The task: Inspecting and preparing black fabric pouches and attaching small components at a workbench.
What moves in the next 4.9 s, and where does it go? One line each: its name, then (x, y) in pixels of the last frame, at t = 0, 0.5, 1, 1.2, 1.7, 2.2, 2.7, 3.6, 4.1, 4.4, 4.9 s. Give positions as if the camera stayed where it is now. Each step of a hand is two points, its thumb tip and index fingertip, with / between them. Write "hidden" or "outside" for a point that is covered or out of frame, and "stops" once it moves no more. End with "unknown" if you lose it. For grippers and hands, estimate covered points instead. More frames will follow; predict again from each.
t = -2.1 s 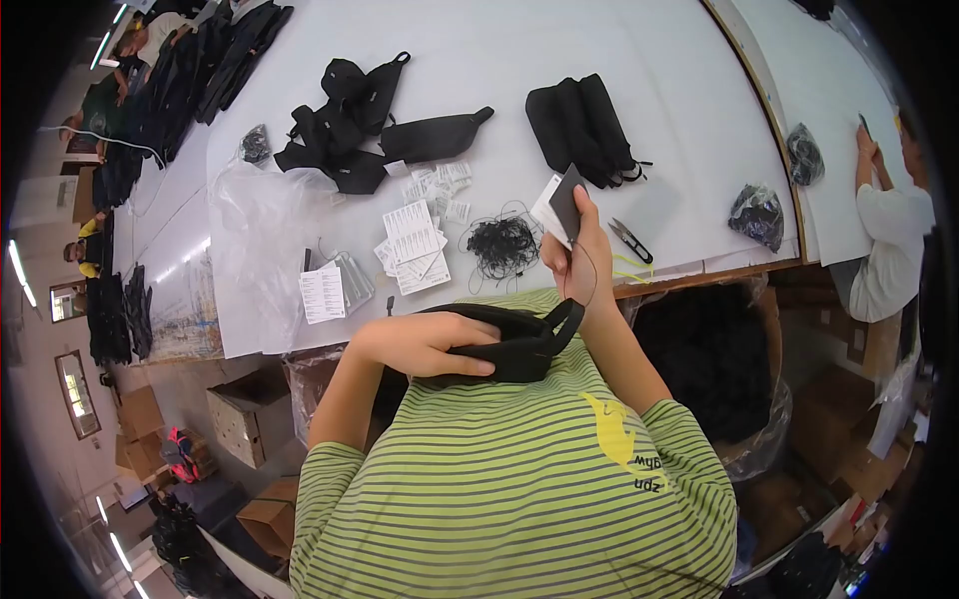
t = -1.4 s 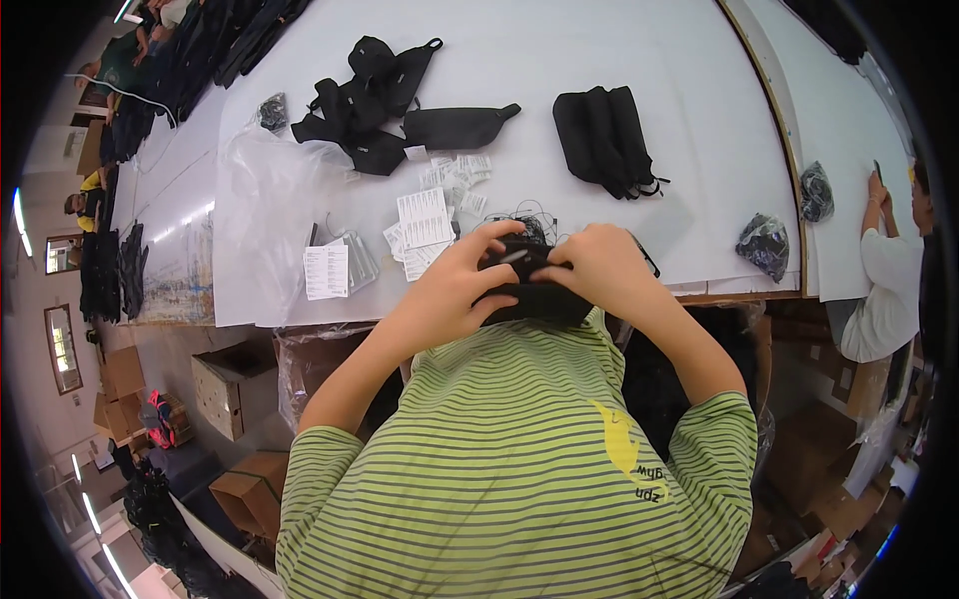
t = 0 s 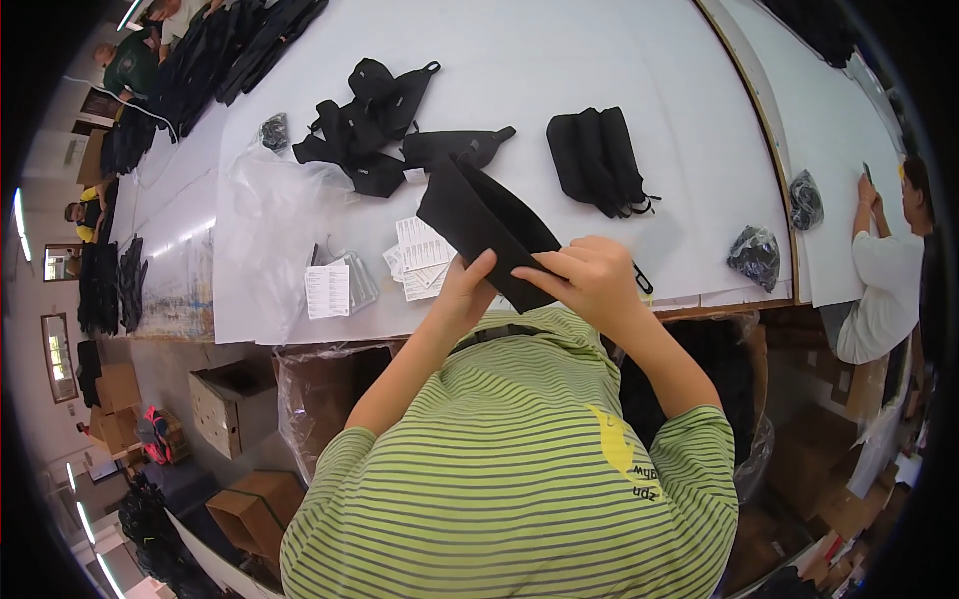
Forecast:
black zippered fabric pouch: (487, 232) (478, 230) (444, 221) (505, 257) (463, 229) (464, 200) (503, 229) (642, 144) stops
black and white hang tag: (420, 241) (420, 241) (420, 241) (420, 241) (420, 241) (420, 241) (420, 241) (420, 241) (416, 235) (403, 238) (477, 257)
left hand: (490, 250)/(495, 228) (496, 251)/(483, 224) (458, 232)/(447, 211) (515, 277)/(510, 240) (456, 223)/(478, 216) (432, 210)/(449, 194) (444, 228)/(429, 207) (414, 266)/(386, 247) (416, 243)/(387, 227) (407, 238)/(395, 228) (458, 287)/(471, 243)
right hand: (525, 271)/(545, 267) (556, 258)/(552, 247) (553, 285)/(537, 243) (556, 208)/(543, 186) (516, 280)/(520, 267) (502, 295)/(511, 241) (552, 240)/(556, 222) (619, 188)/(625, 185) (555, 252)/(559, 250) (557, 238)/(561, 237) (571, 211)/(574, 205)

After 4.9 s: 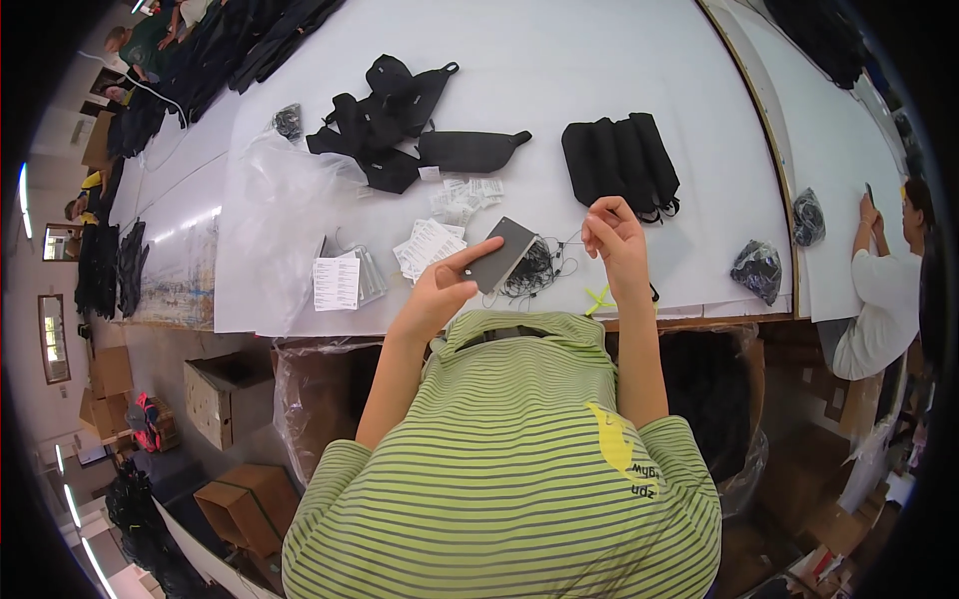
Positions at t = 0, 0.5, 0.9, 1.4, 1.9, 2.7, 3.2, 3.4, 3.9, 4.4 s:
black zippered fabric pouch: (469, 151) (469, 151) (469, 151) (469, 151) (469, 151) (471, 171) (487, 167) (485, 166) (510, 207) (508, 211)
black and white hang tag: (501, 255) (489, 281) (506, 278) (508, 271) (514, 289) (560, 239) (530, 272) (533, 274) (536, 259) (574, 262)
thin black tag string: (577, 235) (569, 247) (535, 253) (523, 257) (529, 258) (574, 228) hidden hidden hidden hidden
left hand: (475, 285)/(490, 242) (493, 276)/(490, 236) (506, 277)/(502, 243) (514, 281)/(518, 251) (519, 257)/(522, 257) (510, 214)/(512, 201) (482, 238)/(499, 223) (478, 228)/(496, 218) (507, 268)/(509, 251) (523, 276)/(529, 264)
right hand: (590, 217)/(593, 212) (573, 246)/(578, 241) (539, 258)/(544, 254) (526, 263)/(535, 259) (532, 260)/(529, 268) (577, 234)/(569, 240) (542, 258)/(536, 264) (545, 260)/(540, 267) (544, 255)/(548, 255) (572, 258)/(576, 259)

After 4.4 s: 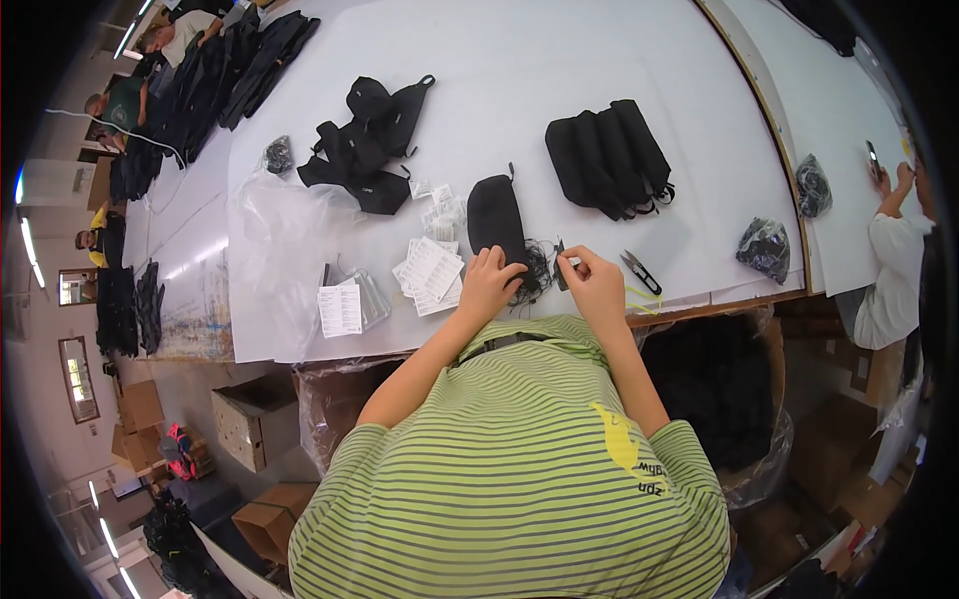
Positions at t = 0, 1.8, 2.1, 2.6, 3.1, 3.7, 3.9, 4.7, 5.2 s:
black zippered fabric pouch: (496, 220) (487, 240) (487, 242) (485, 242) (483, 237) (484, 239) (484, 238) (483, 242) (505, 256)
black and white hang tag: (562, 267) (515, 300) (514, 303) (507, 309) (502, 250) (509, 255) (499, 255) (504, 262) (527, 287)
left hand: (520, 282)/(524, 271) (481, 278)/(479, 274) (492, 281)/(493, 277) (492, 285)/(492, 279) (491, 283)/(490, 280) (490, 283)/(489, 281) (490, 283)/(489, 282) (491, 288)/(488, 290) (500, 263)/(529, 264)
right hand: (562, 262)/(567, 262) (516, 287)/(514, 278) (529, 281)/(528, 273) (499, 291)/(502, 282) (509, 266)/(507, 273) (508, 270)/(507, 273) (508, 271)/(506, 273) (505, 283)/(507, 282) (542, 295)/(541, 296)

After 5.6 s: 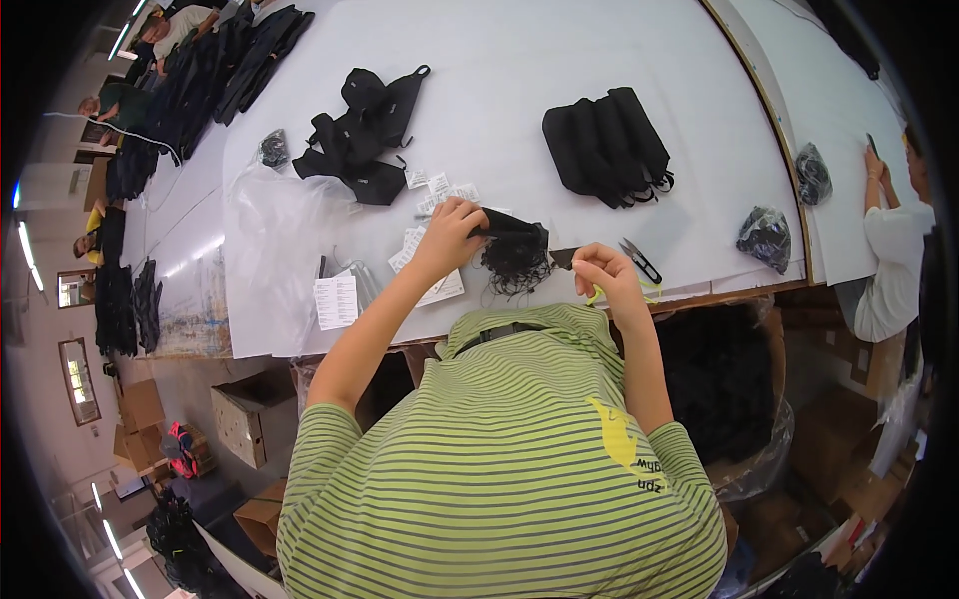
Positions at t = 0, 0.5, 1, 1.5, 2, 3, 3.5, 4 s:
black zippered fabric pouch: (506, 237) (510, 233) (546, 263) (509, 308) (509, 348) (493, 354) (498, 341) (470, 331)
black and white hang tag: (565, 258) (570, 240) (579, 241) hidden hidden (562, 321) (573, 326) (571, 314)
left hand: (481, 239)/(484, 226) (490, 233)/(491, 219) (514, 266)/(518, 254) (492, 348)/(506, 335) (483, 376)/(495, 363) (480, 380)/(486, 374) (477, 366)/(472, 350) (450, 347)/(454, 339)
right hand: (576, 265)/(574, 268) (575, 265)/(574, 268) (600, 246)/(611, 243) (556, 304)/(553, 298) (536, 346)/(540, 335) (528, 380)/(518, 369) (577, 308)/(544, 283) (564, 325)/(555, 305)

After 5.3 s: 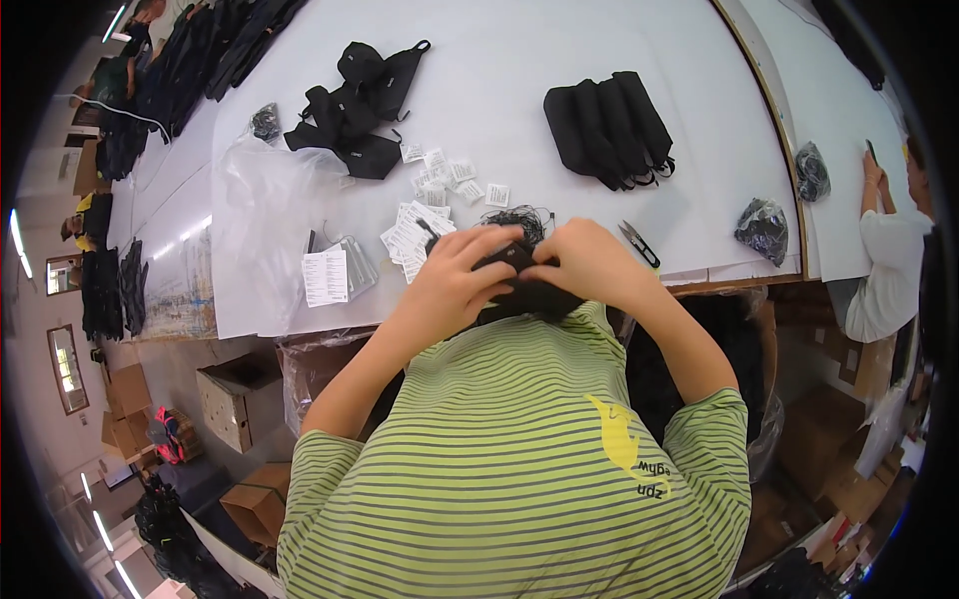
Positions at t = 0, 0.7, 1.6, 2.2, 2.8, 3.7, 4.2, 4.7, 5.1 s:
black zippered fabric pouch: (521, 285) (528, 245) (462, 196) (488, 214) (489, 219) (411, 211) (406, 209) (400, 206) (429, 183)
left hand: (505, 287)/(505, 268) (433, 184)/(421, 174) (470, 214)/(468, 190) (500, 231)/(495, 200) (492, 211)/(502, 203) (416, 201)/(425, 215) (396, 206)/(428, 196) (402, 200)/(411, 211) (376, 191)/(404, 161)
right hand: (527, 272)/(539, 260) (559, 281)/(565, 264) (514, 239)/(516, 226) (562, 207)/(540, 197) (539, 198)/(546, 199) (482, 338)/(492, 326) (467, 326)/(479, 318) (479, 295)/(490, 289) (515, 265)/(552, 202)

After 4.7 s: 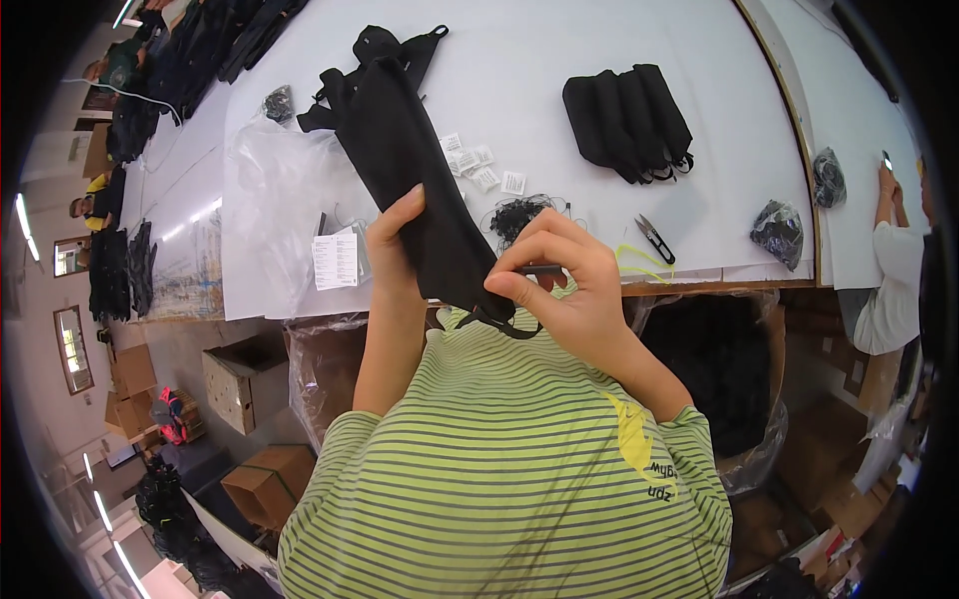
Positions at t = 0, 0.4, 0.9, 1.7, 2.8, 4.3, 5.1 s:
black zippered fabric pouch: (415, 187) (445, 166) (509, 198) (686, 115) stops
black and white hang tag: hidden hidden hidden (433, 214) (441, 214) (490, 270) (513, 210)
thin black tag string: hidden hidden hidden hidden (497, 211) (493, 237) (524, 208)
left hand: (417, 183)/(425, 195) (390, 173)/(419, 144) (452, 204)/(425, 165) (434, 234)/(402, 213) (462, 219)/(440, 209) (485, 237)/(486, 236) (377, 133)/(341, 120)
right hand: (493, 282)/(505, 277) (531, 254)/(572, 190) (573, 222)/(580, 192) (694, 130)/(704, 135) (503, 206)/(507, 201) (498, 244)/(509, 242) (525, 212)/(530, 216)

